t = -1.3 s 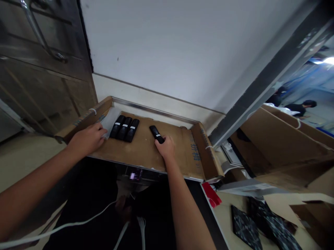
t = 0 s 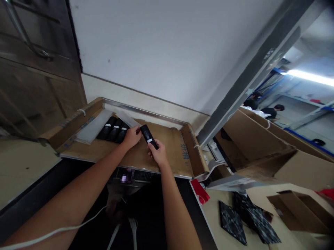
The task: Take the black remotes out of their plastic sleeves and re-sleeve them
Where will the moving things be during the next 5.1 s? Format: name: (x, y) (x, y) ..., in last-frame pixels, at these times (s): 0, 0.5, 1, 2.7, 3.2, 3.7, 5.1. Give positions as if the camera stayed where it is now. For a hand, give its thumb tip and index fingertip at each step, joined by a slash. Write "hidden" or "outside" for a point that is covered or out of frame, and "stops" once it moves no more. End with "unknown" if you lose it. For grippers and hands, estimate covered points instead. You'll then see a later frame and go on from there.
black remote with white label: (149, 139) (148, 139) (147, 139) (157, 145) (157, 145) (157, 145) (149, 138)

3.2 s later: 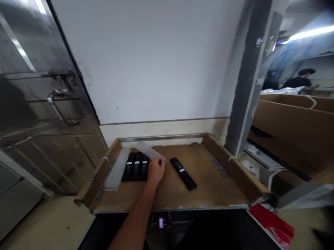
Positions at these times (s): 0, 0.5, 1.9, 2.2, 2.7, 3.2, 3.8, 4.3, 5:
black remote with white label: (183, 173) (183, 173) (171, 166) stops
left hand: (162, 161)/(164, 162) (161, 161)/(164, 162) (157, 157)/(159, 158) (156, 156)/(157, 157) (157, 157)/(159, 158) (157, 157)/(159, 158) (158, 157)/(160, 157) (158, 157)/(160, 157) (160, 159)/(161, 159)

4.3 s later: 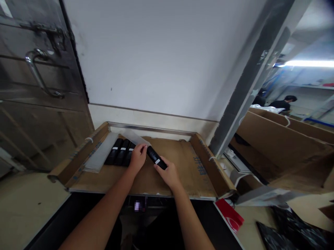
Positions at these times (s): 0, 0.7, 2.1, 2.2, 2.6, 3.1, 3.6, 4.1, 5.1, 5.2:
translucent plastic sleeve: (135, 138) (139, 139) (148, 143) (148, 143) (148, 144) (150, 144) (150, 146) (151, 148) (153, 150) (154, 150)
left hand: (146, 146)/(149, 146) (147, 148)/(149, 148) (152, 158)/(155, 155) (152, 158)/(155, 155) (152, 158)/(154, 156) (154, 161)/(157, 160) (154, 162)/(158, 160) (157, 165)/(161, 165) (159, 166)/(159, 168) (158, 166)/(159, 167)
right hand: (157, 165)/(157, 157) (156, 164)/(157, 158) (158, 167)/(161, 156) (158, 167)/(162, 154) (159, 168)/(160, 156) (157, 165)/(163, 159) (159, 163)/(163, 158) (163, 159)/(167, 161) (171, 153)/(168, 163) (170, 152)/(166, 162)

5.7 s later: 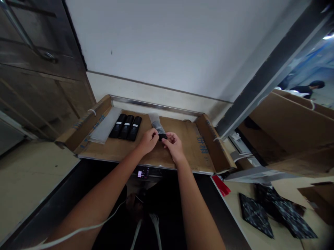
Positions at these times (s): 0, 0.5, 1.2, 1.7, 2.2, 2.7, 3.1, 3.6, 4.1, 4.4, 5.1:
black remote with white label: (160, 133) (161, 131) (157, 130) (156, 129) (157, 131) (161, 137) (162, 137) (162, 137) (179, 134) (190, 133) (191, 137)
translucent plastic sleeve: (157, 124) (156, 125) (157, 130) (157, 130) (158, 133) (164, 142) (163, 139) (164, 142) (179, 139) (191, 136) (193, 141)
left hand: (157, 135)/(157, 138) (160, 137)/(159, 140) (161, 143)/(159, 146) (161, 141)/(161, 143) (158, 136)/(159, 139) (154, 132)/(155, 134) (152, 132)/(155, 129) (151, 131)/(154, 130) (150, 130)/(153, 131) (150, 130)/(153, 131) (159, 133)/(150, 136)
right hand: (162, 140)/(166, 135) (163, 138)/(165, 132) (164, 141)/(165, 139) (165, 142)/(164, 139) (167, 149)/(163, 144) (182, 158)/(182, 151) (164, 146)/(167, 140) (163, 141)/(169, 143) (175, 137)/(184, 139) (183, 137)/(191, 134) (169, 130)/(170, 137)

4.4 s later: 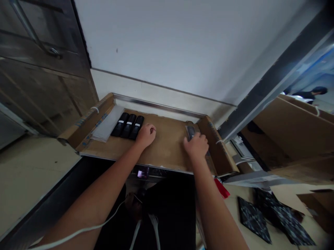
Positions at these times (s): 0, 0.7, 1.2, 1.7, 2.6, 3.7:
translucent plastic sleeve: (109, 124) (109, 124) (109, 124) (112, 120) (132, 115) (131, 115)
left hand: (153, 130)/(156, 131) (161, 133)/(152, 136) (163, 132)/(156, 137) (102, 135)/(110, 131) (140, 128)/(141, 128) (138, 127)/(140, 127)
right hand: (186, 138)/(194, 136) (171, 131)/(172, 137) (172, 132)/(172, 137) (172, 131)/(172, 137) (162, 132)/(166, 137) (142, 182)/(145, 172)

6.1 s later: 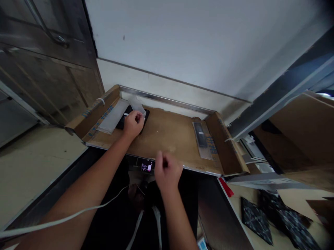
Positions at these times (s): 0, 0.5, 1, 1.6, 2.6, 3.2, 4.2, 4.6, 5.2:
black remote with white label: (145, 118) (143, 118) (149, 120) (170, 127) (159, 127) (162, 127) (163, 127) (163, 127) (169, 125)
translucent plastic sleeve: (137, 106) (133, 103) (132, 104) (151, 110) (144, 107) (146, 105) (147, 103) (154, 105) (163, 110)
left hand: (142, 117)/(142, 117) (133, 113)/(133, 113) (135, 114)/(136, 114) (161, 118)/(162, 118) (151, 112)/(150, 113) (155, 114)/(155, 115) (156, 116)/(157, 117) (161, 121)/(161, 122) (163, 129)/(165, 126)
right hand: (159, 152)/(158, 162) (136, 122)/(146, 120) (145, 122)/(151, 124) (165, 131)/(171, 130) (160, 135)/(162, 128) (160, 134)/(163, 128) (159, 136)/(162, 125) (160, 135)/(166, 122) (166, 131)/(171, 126)

